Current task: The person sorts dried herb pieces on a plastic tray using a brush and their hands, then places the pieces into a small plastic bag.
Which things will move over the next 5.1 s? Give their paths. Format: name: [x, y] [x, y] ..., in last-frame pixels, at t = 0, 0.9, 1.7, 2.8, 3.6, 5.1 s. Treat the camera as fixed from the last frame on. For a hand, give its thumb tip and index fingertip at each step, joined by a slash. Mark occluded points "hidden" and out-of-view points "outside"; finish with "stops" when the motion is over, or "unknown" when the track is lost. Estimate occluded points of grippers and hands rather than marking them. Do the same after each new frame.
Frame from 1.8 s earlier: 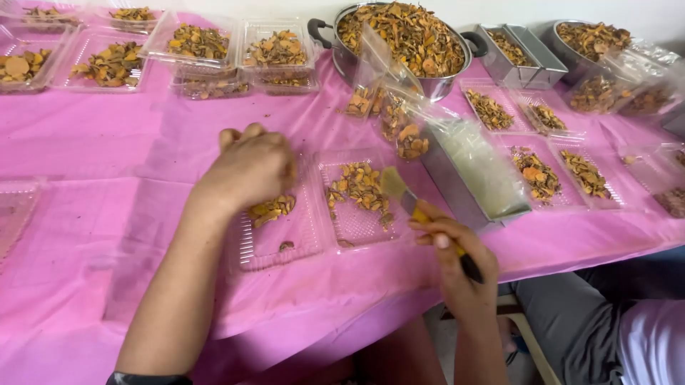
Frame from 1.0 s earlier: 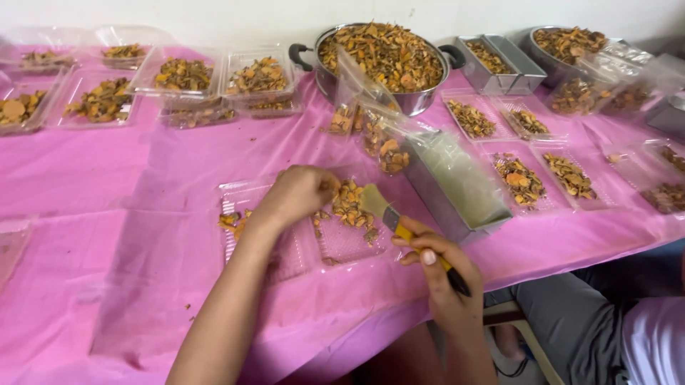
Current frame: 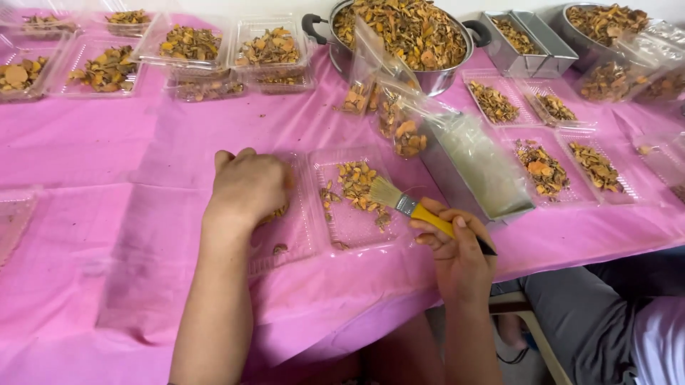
yellow-handled paintbrush: [426, 216] [427, 211] [378, 206] [412, 211] [421, 197] [402, 233]
dried orange herb slice: hidden hidden [331, 148] [352, 174] hidden hidden
left hand: [271, 198]/[284, 195] [352, 179]/[350, 186] [342, 166]/[344, 151] [352, 179]/[357, 173] [303, 210]/[295, 205] [324, 186]/[332, 172]
right hand: [459, 219]/[441, 220] [460, 218]/[445, 217] [387, 228]/[376, 228] [419, 226]/[405, 225] [436, 210]/[423, 206] [417, 244]/[399, 245]

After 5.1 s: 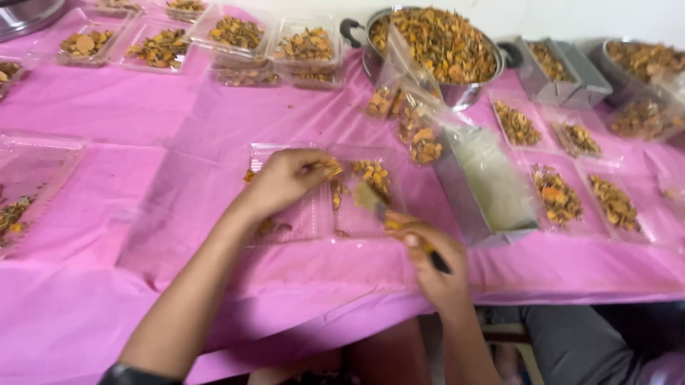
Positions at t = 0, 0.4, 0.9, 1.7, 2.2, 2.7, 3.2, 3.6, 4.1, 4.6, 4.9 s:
yellow-handled paintbrush: [396, 224] [440, 213] [440, 216] [440, 197] [456, 209] [438, 204] [405, 217] [433, 218] [446, 231] [393, 229] [407, 222]
left hand: [331, 172]/[341, 161] [332, 186]/[331, 182] [345, 185]/[351, 181] [289, 181]/[291, 183] [345, 197]/[338, 181] [349, 198]/[350, 199] [362, 182]/[367, 171] [304, 175]/[305, 170] [355, 192]/[350, 186] [352, 181]/[355, 176] [349, 179]/[355, 174]
right hand: [408, 235]/[392, 235] [472, 217]/[454, 221] [474, 222]/[457, 222] [464, 209]/[439, 209] [480, 224]/[454, 221] [458, 215]/[435, 217] [419, 228]/[406, 233] [456, 227]/[430, 233] [471, 246]/[452, 247] [404, 239]/[392, 242] [422, 231]/[403, 236]

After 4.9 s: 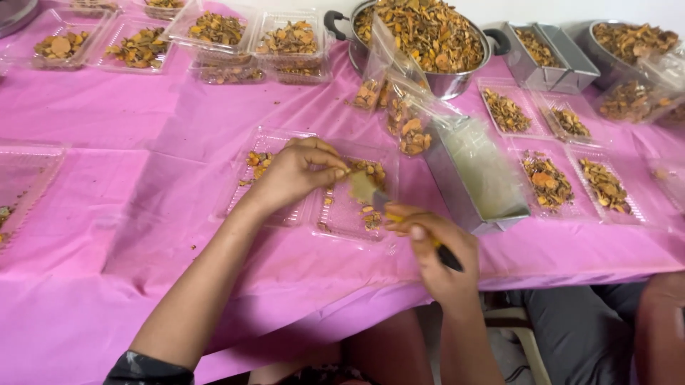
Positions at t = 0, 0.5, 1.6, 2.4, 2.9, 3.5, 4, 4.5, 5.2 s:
yellow-handled paintbrush: [398, 216] [392, 222] [404, 209] [422, 252] [428, 274] [473, 335] [461, 261] [383, 190] [391, 214]
dried orange herb slice: [349, 171] [347, 167] [372, 139] [314, 124] hidden hidden hidden hidden hidden
dried orange herb slice: hidden hidden hidden hidden hidden hidden [341, 158] [339, 133] hidden
left hand: [341, 175]/[346, 169] [340, 170]/[346, 166] [365, 138]/[377, 135] [314, 125]/[313, 123] [271, 159]/[267, 160] [350, 188]/[340, 189] [344, 158]/[357, 152] [337, 137]/[337, 105] [311, 175]/[320, 169]
right hand: [413, 225]/[395, 230] [398, 229]/[387, 235] [385, 165]/[383, 166] [387, 223]/[393, 223] [403, 246]/[400, 218] [487, 291]/[475, 285] [512, 273]/[491, 256] [394, 199]/[378, 197] [417, 230]/[399, 227]

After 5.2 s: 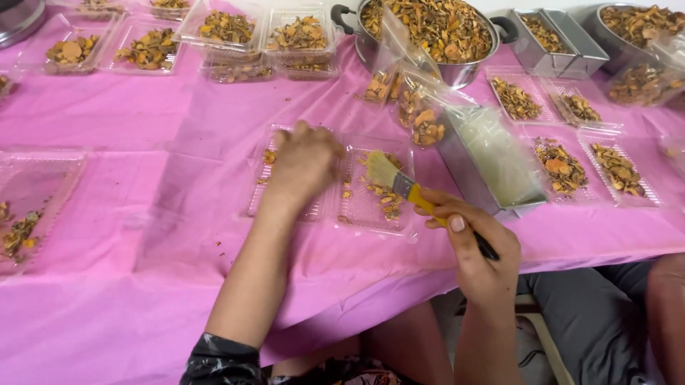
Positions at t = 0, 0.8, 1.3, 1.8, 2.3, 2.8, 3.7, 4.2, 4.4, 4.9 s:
yellow-handled paintbrush: [424, 202] [433, 200] [402, 201] [416, 204] [422, 171] [416, 201] [460, 200] [393, 205] [394, 187] [442, 207]
dried orange herb slice: hidden hidden [363, 142] [313, 143] hidden hidden hidden hidden hidden hidden
dried orange herb slice: hidden hidden hidden hidden hidden hidden hidden [365, 149] [356, 133] hidden
left hand: [331, 169]/[339, 162] [344, 187]/[352, 188] [361, 155]/[367, 123] [319, 154]/[325, 130] [357, 192]/[355, 187] [376, 147]/[382, 142] [369, 181]/[366, 183] [368, 144]/[374, 140] [359, 146]/[369, 140] [351, 158]/[347, 160]
right hand: [451, 216]/[431, 215] [454, 209]/[440, 210] [412, 227]/[401, 223] [449, 217]/[430, 222] [453, 175]/[437, 178] [437, 215]/[419, 220] [495, 221]/[472, 219] [401, 212]/[393, 215] [406, 211]/[393, 207] [461, 233]/[446, 226]

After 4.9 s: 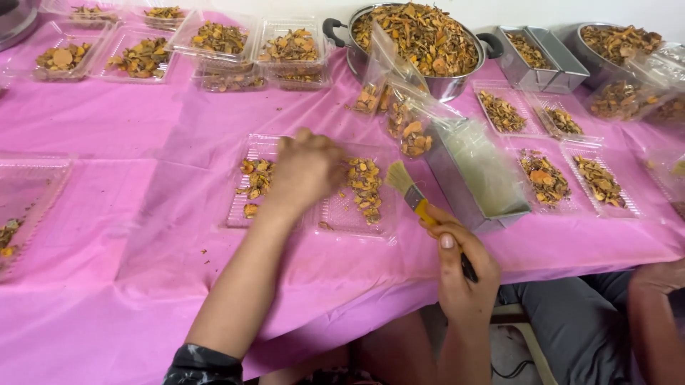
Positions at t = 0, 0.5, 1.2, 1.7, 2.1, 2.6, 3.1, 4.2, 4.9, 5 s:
yellow-handled paintbrush: [426, 213] [418, 203] [425, 208] [412, 207] [404, 211] [415, 199] [397, 208] [368, 191] [388, 192] [399, 194]
dried orange herb slice: hidden hidden hidden hidden [358, 163] [335, 163] hidden hidden hidden hidden
left hand: [339, 165]/[335, 167] [357, 169]/[346, 190] [309, 170]/[310, 163] [355, 197]/[351, 195] [353, 164]/[363, 158] [339, 176]/[330, 181] [345, 172]/[334, 173] [321, 153]/[332, 144] [247, 173]/[271, 172] [242, 171]/[275, 163]
right hand: [443, 238]/[429, 232] [431, 235]/[418, 224] [442, 228]/[425, 228] [427, 227]/[412, 226] [416, 234]/[402, 230] [448, 211]/[432, 212] [419, 216]/[406, 219] [400, 229]/[381, 223] [424, 210]/[399, 215] [436, 207]/[416, 211]

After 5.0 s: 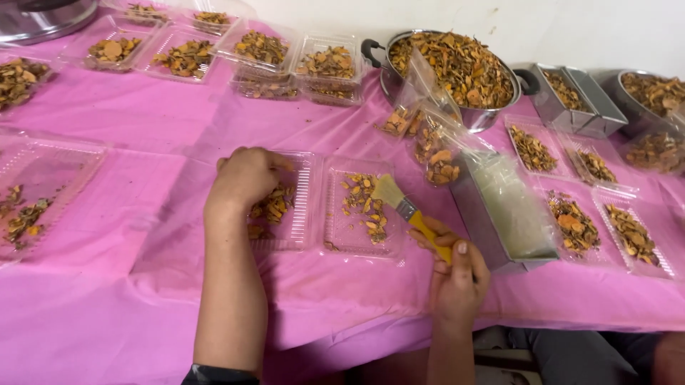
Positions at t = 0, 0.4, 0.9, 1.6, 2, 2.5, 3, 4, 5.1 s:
yellow-handled paintbrush: [422, 225] [431, 227] [433, 229] [404, 220] [418, 232] [428, 234] [449, 224] [446, 240] [430, 234]
left hand: [265, 180]/[298, 176] [349, 181]/[347, 182] [360, 183]/[357, 187] [358, 179]/[366, 176] [252, 180]/[256, 185] [355, 195]/[341, 186] [366, 185]/[372, 189] [309, 191]/[306, 194] [318, 196]/[321, 189]
right hand: [459, 244]/[437, 244] [472, 246]/[453, 248] [474, 248]/[452, 249] [447, 254]/[413, 249] [454, 244]/[431, 248] [472, 252]/[452, 253] [496, 269]/[465, 259] [482, 273]/[455, 270] [463, 267]/[440, 264]

